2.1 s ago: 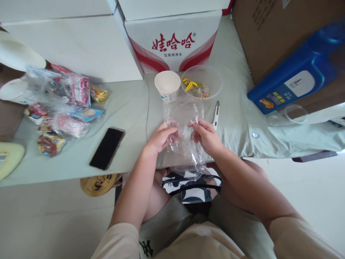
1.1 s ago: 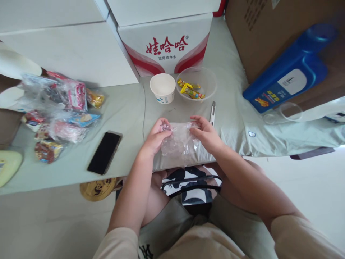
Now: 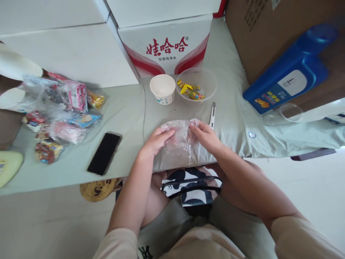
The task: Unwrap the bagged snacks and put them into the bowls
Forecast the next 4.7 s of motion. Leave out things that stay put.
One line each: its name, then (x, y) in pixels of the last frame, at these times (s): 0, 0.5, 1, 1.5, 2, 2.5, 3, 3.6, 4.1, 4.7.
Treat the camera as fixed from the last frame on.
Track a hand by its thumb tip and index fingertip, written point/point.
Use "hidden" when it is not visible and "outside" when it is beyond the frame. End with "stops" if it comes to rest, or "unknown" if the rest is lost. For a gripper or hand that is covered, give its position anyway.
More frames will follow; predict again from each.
clear plastic bag: (180, 137) (178, 138) (177, 142) (179, 133) (181, 126) (179, 130) (178, 132) (179, 135) (179, 132) (183, 132)
left hand: (176, 131)/(174, 129) (170, 126)/(168, 124) (167, 120)/(167, 129) (167, 126)/(161, 121) (169, 120)/(163, 117) (171, 130)/(168, 114) (173, 127)/(170, 123) (167, 129)/(164, 127) (171, 129)/(167, 121) (185, 137)/(184, 129)
right hand: (186, 126)/(189, 132) (192, 124)/(190, 124) (189, 126)/(191, 129) (189, 128)/(192, 129) (190, 123)/(197, 123) (189, 128)/(191, 119) (186, 129)/(188, 128) (193, 129)/(192, 129) (186, 130)/(189, 123) (185, 139)/(184, 139)

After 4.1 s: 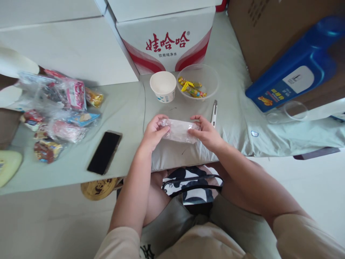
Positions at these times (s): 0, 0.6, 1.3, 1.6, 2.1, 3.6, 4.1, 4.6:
clear plastic bag: (180, 131) (184, 131) (183, 134) (184, 135) (204, 110) hidden hidden hidden
clear plastic bag: (85, 119) (85, 119) (85, 119) (85, 119) (85, 119) (50, 135) (116, 128) (182, 122)
blue snack packet: (86, 119) (86, 119) (86, 119) (86, 119) (86, 119) (50, 135) (116, 127) (181, 120)
left hand: (171, 128)/(167, 120) (186, 136)/(185, 128) (184, 132)/(179, 130) (188, 139)/(184, 133) (175, 121)/(173, 120) (170, 130)/(174, 123) (179, 148)/(185, 147) (188, 131)/(181, 115)
right hand: (188, 129)/(190, 121) (186, 138)/(185, 137) (185, 132)/(188, 127) (186, 130)/(189, 128) (204, 112)/(204, 110) (91, 135)/(75, 120) unknown

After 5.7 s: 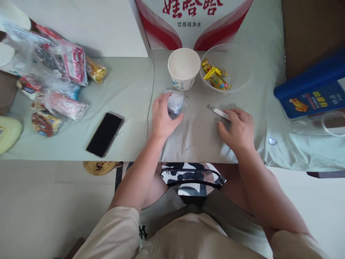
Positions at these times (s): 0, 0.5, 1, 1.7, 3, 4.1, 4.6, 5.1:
clear plastic bag: (175, 103) (193, 115) (187, 126) (185, 120) (190, 122) (176, 122) (155, 125) (149, 129)
blue snack packet: (175, 103) (203, 118) (191, 131) (185, 123) (194, 122) (200, 116) (221, 63) (226, 66)
white utility knife: (222, 114) (228, 117) stops
left hand: (182, 114)/(172, 99) (185, 112)/(183, 115) (174, 112)/(169, 118) (160, 109)/(156, 116) (186, 128)/(182, 127) (163, 107)/(158, 108) (155, 109)/(150, 111) (154, 109)/(149, 112)
right hand: (219, 123)/(222, 112) (202, 132)/(209, 108) (194, 139)/(194, 123) (219, 124)/(217, 123) (196, 139)/(192, 133) (198, 121)/(197, 115) (227, 71)/(228, 47) (230, 76)/(230, 57)

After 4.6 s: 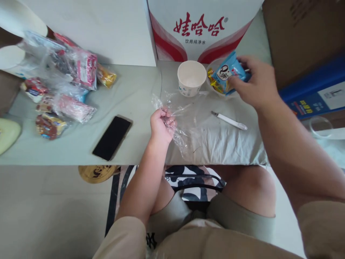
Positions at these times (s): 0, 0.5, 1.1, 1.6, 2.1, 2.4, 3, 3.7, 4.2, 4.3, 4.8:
clear plastic bag: (177, 124) (177, 126) (178, 119) (192, 134) (200, 132) (201, 125) (203, 131) (202, 128) (208, 179) (212, 178) (203, 148)
blue snack packet: (228, 73) (231, 76) (226, 91) stops
left hand: (168, 111)/(163, 113) (167, 111)/(163, 114) (176, 115)/(171, 116) (175, 101)/(182, 108) (184, 113)/(183, 112) (171, 103)/(163, 99) (174, 112)/(172, 111) (175, 111)/(168, 118) (193, 123)/(186, 130) (195, 126)/(188, 133) (177, 100)/(177, 109)
right hand: (232, 80)/(233, 61) (233, 84)/(233, 68) (212, 117)/(213, 102) (211, 117)/(208, 124) (228, 113)/(220, 114) (240, 114)/(251, 99) (235, 121)/(235, 110) (234, 121)/(233, 125) (213, 126)/(203, 128) (201, 139)/(196, 140) (209, 140)/(206, 142)

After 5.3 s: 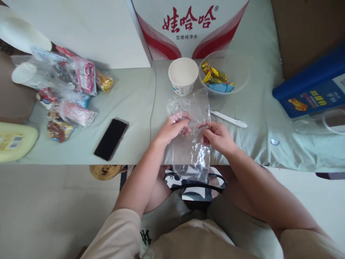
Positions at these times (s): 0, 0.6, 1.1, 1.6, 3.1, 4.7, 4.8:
clear plastic bag: (191, 137) (196, 134) (195, 140) (199, 126) (200, 118) hidden hidden
left hand: (192, 120)/(191, 120) (191, 125)/(192, 117) (178, 117)/(178, 125) (189, 123)/(184, 117) (196, 122)/(193, 112) (175, 71)/(177, 67) (143, 68)/(143, 64)
right hand: (201, 131)/(197, 130) (207, 126)/(202, 122) (218, 116)/(210, 113) (207, 122)/(213, 109) (200, 124)/(206, 126) (193, 133)/(190, 137) (193, 134)/(191, 138)

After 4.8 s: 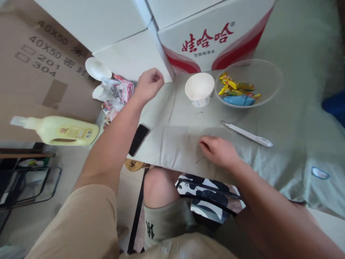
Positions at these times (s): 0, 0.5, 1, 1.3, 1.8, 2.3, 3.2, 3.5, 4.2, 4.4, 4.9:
white utility knife: (248, 134) (248, 134) (248, 134) (248, 134) (248, 134) (248, 134) (248, 134) (248, 134) (232, 131) (221, 134) (215, 143)
pink snack packet in clear bag: (125, 91) (125, 87) (126, 93) (127, 97) (213, 142) (195, 131) (196, 134) (203, 131) (188, 120) (192, 123) (198, 124)
gold snack packet in clear bag: (138, 95) (138, 95) (150, 99) (159, 102) stops
left hand: (163, 84)/(163, 81) (137, 97)/(127, 94) unknown
right hand: (202, 144)/(201, 148) (200, 143)/(202, 146) (201, 149)/(201, 152) (200, 151)/(199, 155) (212, 132)/(213, 120) (204, 135)/(200, 121) (199, 146)/(201, 147) (207, 137)/(213, 134) (228, 132)/(226, 129) (218, 133)/(217, 131) (207, 136)/(205, 129)

